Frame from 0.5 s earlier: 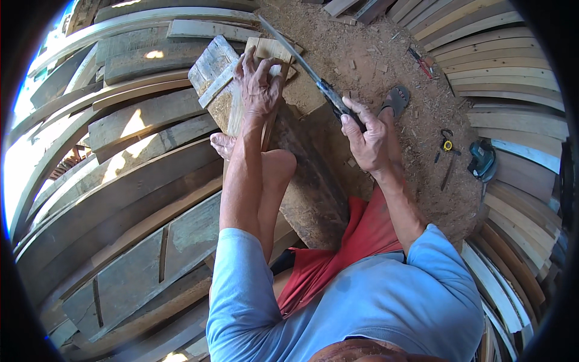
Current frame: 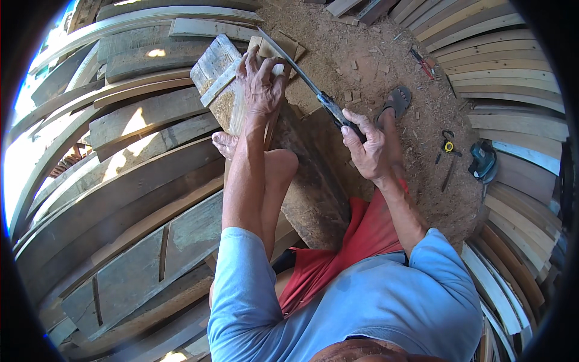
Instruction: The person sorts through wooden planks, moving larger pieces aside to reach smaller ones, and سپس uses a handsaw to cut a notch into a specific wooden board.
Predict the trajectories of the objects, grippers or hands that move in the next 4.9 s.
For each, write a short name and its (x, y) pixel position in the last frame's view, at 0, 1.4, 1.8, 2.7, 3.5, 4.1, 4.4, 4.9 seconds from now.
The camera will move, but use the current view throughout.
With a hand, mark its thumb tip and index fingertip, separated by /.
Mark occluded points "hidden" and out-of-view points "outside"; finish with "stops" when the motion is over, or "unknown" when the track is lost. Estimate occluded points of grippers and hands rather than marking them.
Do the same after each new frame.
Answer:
handsaw with black handle: (313, 87) (311, 89) (320, 99) (318, 97) (318, 94) (297, 66) (329, 111) (390, 134)
left hand: (283, 75)/(281, 60) (289, 79)/(283, 59) (288, 78)/(282, 59) (288, 78)/(284, 59) (288, 79)/(284, 59) (288, 77)/(274, 53) (289, 77)/(271, 52) (286, 96)/(267, 66)
right hand: (346, 130)/(346, 115) (341, 130)/(342, 114) (348, 141)/(350, 127) (339, 130)/(341, 115) (341, 129)/(342, 115) (323, 106)/(324, 103) (349, 147)/(350, 131) (395, 165)/(391, 170)

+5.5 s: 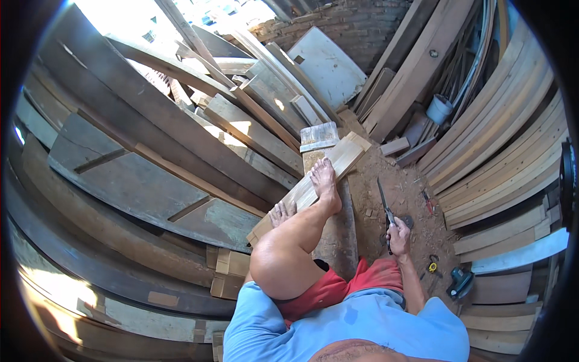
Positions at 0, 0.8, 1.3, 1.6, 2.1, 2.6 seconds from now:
handsaw with black handle: (387, 213) (421, 218) (429, 222) (432, 214) (426, 171) hidden
light wooden board with notched end: (306, 190) (317, 182) (318, 181) (321, 177) (328, 174) (332, 176)
left hand: (295, 208)/(290, 191) (296, 195)/(295, 189) (346, 177)/(346, 169) (294, 205)/(293, 193) (292, 189)/(297, 178) (291, 174)/(297, 166)
right hand: (392, 223)/(389, 227) (420, 231)/(418, 227) (429, 232)/(426, 225) (428, 225)/(425, 218) (426, 181)/(423, 177) (402, 174)/(403, 171)

